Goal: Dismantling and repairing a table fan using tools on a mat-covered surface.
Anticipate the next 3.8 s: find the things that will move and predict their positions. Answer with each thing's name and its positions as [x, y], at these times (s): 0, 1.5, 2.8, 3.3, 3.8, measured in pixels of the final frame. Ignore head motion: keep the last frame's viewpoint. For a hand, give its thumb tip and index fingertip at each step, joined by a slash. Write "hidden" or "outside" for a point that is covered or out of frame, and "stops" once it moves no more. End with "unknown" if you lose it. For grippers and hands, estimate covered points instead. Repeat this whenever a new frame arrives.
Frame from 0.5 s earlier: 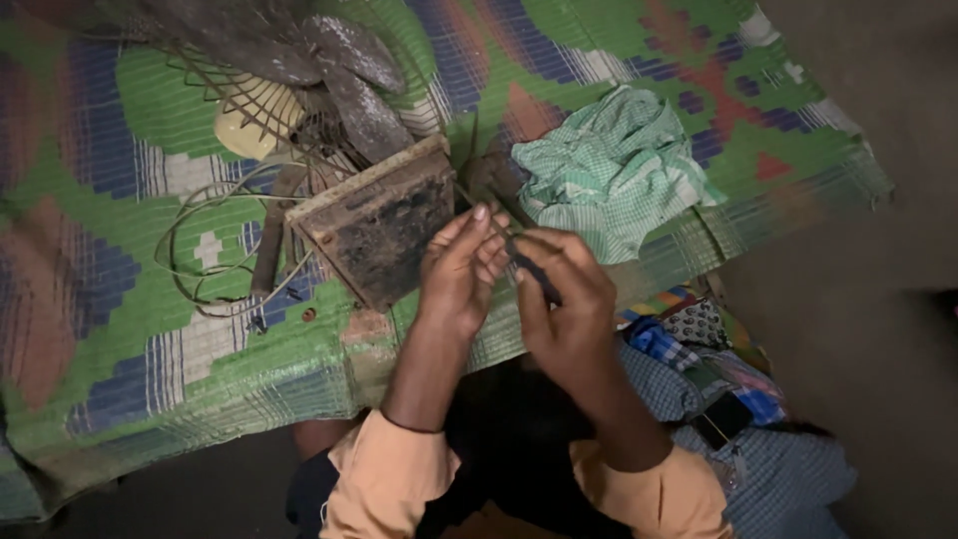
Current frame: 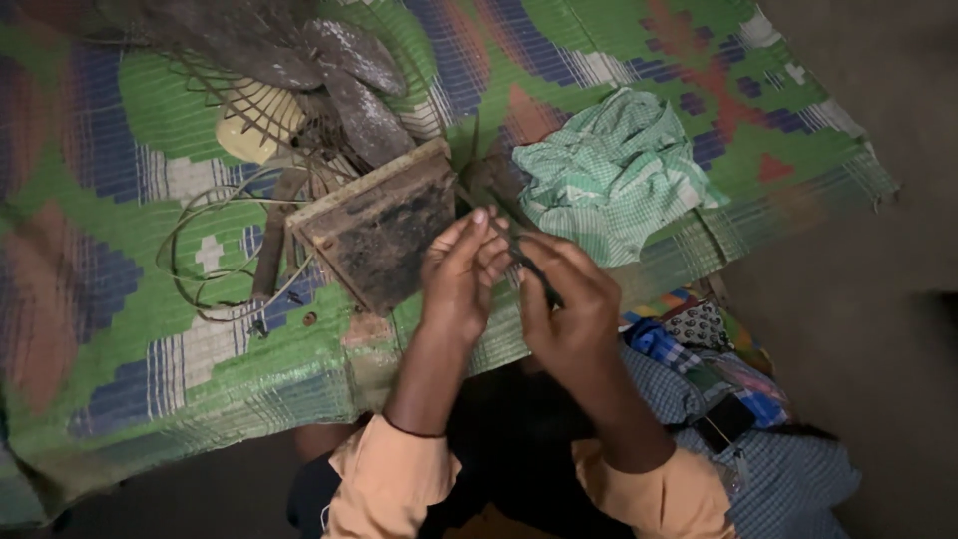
black-handled screwdriver: [531, 269] [553, 277] [488, 259] stops
small rusty washer: [493, 216] [449, 200] hidden [322, 314] [322, 314]
left hand: [480, 215]/[490, 215] [442, 212]/[448, 199] [314, 337]/[311, 333] [328, 358]/[313, 353] [343, 360]/[337, 370]
right hand: [530, 267]/[527, 238] [548, 292]/[549, 267] [478, 279]/[474, 266] [488, 282]/[481, 274] [486, 285]/[481, 266]

